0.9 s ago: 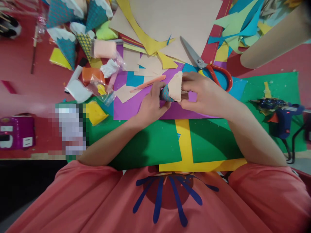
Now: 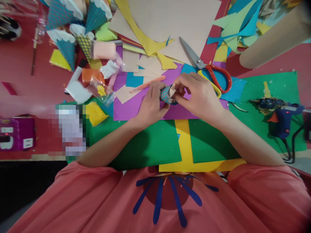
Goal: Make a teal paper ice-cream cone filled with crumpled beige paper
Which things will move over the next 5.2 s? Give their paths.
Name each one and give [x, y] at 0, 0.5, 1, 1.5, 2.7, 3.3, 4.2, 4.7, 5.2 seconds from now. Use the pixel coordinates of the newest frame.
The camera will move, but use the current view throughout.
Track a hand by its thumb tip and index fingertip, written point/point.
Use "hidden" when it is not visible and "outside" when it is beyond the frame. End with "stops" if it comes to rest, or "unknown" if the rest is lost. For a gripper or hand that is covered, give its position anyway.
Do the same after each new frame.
teal patterned paper cone: [166, 95] [165, 94] [164, 95] [162, 97] [164, 96] [165, 103] [165, 113] [167, 121] [167, 118]
crumpled beige paper: [172, 91] [170, 94] [167, 96] [165, 97] [170, 92] [167, 102] [168, 113] [170, 120] [171, 117]
left hand: [168, 100]/[168, 90] [169, 100]/[166, 86] [168, 101]/[164, 85] [169, 103]/[164, 87] [166, 103]/[164, 85] [170, 108]/[169, 90] [177, 125]/[177, 112] [177, 144]/[165, 132] [175, 140]/[170, 128]
right hand: [175, 94]/[173, 93] [172, 92]/[174, 94] [171, 90]/[169, 96] [169, 97]/[162, 95] [169, 93]/[170, 87] [171, 95]/[166, 95] [172, 128]/[163, 122] [176, 134]/[173, 129] [181, 131]/[177, 128]

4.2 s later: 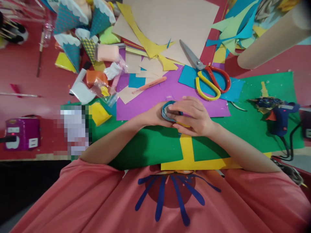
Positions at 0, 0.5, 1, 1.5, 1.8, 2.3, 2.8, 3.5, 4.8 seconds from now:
teal patterned paper cone: [167, 113] [169, 120] [169, 117] [169, 115] [168, 114] [169, 109] [172, 106] [173, 103] [168, 96]
crumpled beige paper: [170, 112] [172, 118] [173, 116] [172, 113] [171, 112] [170, 107] [175, 103] [176, 101] [168, 94]
left hand: [178, 124]/[178, 112] [180, 142]/[168, 130] [177, 137]/[171, 126] [182, 126]/[181, 116] [178, 127]/[181, 117] [177, 119]/[181, 101] [172, 113]/[176, 96] [167, 110]/[177, 95] [173, 102]/[167, 86]
right hand: [174, 126]/[166, 121] [178, 131]/[175, 127] [183, 129]/[179, 127] [180, 132]/[172, 123] [179, 130]/[173, 122] [179, 127]/[173, 115] [176, 121]/[172, 111] [178, 121]/[171, 105] unknown

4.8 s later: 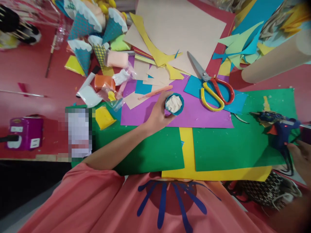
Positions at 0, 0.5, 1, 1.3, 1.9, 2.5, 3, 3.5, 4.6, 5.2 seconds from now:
teal patterned paper cone: [173, 106] [175, 107] [174, 102] [174, 102] [179, 115] [188, 114] [190, 116] [193, 113] [191, 115] [180, 99]
crumpled beige paper: [174, 104] [176, 105] [176, 101] [176, 101] [183, 116] hidden hidden hidden hidden [179, 99]
dark blue hot glue gun: [282, 128] [284, 120] [291, 96] [220, 110] [217, 103] [218, 108] [219, 109] [220, 107] [219, 104] [239, 99]
left hand: [177, 110]/[174, 96] [177, 111]/[176, 98] [172, 108]/[173, 93] [172, 109]/[174, 94] [184, 119]/[184, 110] [189, 114]/[196, 107] [186, 118]/[193, 110] [188, 116]/[197, 106] [190, 121]/[192, 120] [175, 108]/[178, 104]

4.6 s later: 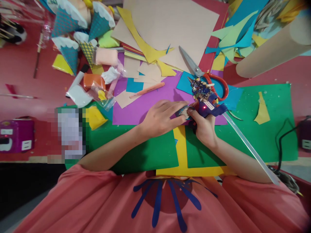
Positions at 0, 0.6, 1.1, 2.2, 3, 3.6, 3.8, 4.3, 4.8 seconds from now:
teal patterned paper cone: [183, 112] [171, 96] [170, 99] [169, 97] [168, 95] [168, 96] [168, 96] [169, 97] [171, 99]
dark blue hot glue gun: [207, 100] [225, 95] [213, 103] [210, 104] [210, 105] [208, 109] [208, 109] [205, 113] [204, 114]
left hand: [181, 119]/[184, 117] [166, 106]/[170, 102] [167, 107]/[170, 103] [165, 106]/[169, 102] [164, 104]/[169, 100] [165, 105]/[167, 98] [164, 105]/[169, 99] [163, 104]/[169, 99] [168, 108]/[169, 90]
right hand: [187, 107]/[191, 109] [208, 101]/[203, 106] [193, 107]/[202, 117] [191, 109]/[201, 116] [191, 111]/[199, 116] [189, 116]/[201, 123] [188, 117]/[199, 121] [187, 120]/[199, 124] [184, 121]/[197, 123]

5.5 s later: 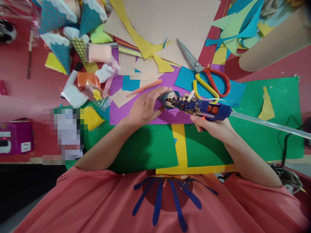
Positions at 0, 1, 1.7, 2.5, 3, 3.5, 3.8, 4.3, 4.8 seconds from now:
teal patterned paper cone: [169, 100] [167, 100] [168, 99] [165, 92] [166, 96] [166, 106] [164, 113] stops
crumpled beige paper: [171, 99] [172, 101] [172, 100] [166, 91] [167, 94] [168, 104] [166, 111] stops
dark blue hot glue gun: [207, 109] [209, 104] [212, 105] [222, 101] [242, 107] [271, 117] stops
left hand: [163, 107]/[165, 89] [165, 106]/[171, 103] [165, 108]/[171, 103] [163, 101]/[167, 96] [166, 107]/[161, 79] [171, 118]/[171, 100] [174, 118]/[172, 107] [173, 120]/[173, 107] [176, 118]/[172, 92]
right hand: [184, 117]/[193, 121] [187, 111]/[196, 120] [187, 111]/[199, 115] [201, 108]/[209, 116] unknown

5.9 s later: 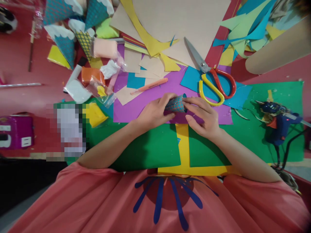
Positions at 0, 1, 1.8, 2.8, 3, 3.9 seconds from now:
teal patterned paper cone: [175, 105] [177, 105] [175, 109] [174, 102] [169, 98] [163, 92]
crumpled beige paper: hidden hidden [178, 107] [174, 102] [169, 98] [162, 91]
left hand: [171, 112]/[176, 97] [178, 116]/[178, 99] [178, 117]/[181, 98] [172, 111]/[174, 92] [173, 106]/[169, 86] [169, 102]/[162, 81]
right hand: [186, 117]/[178, 104] [186, 112]/[181, 104] [180, 122]/[172, 112] [200, 109]/[191, 105] [195, 107]/[186, 102] [181, 113]/[176, 110]

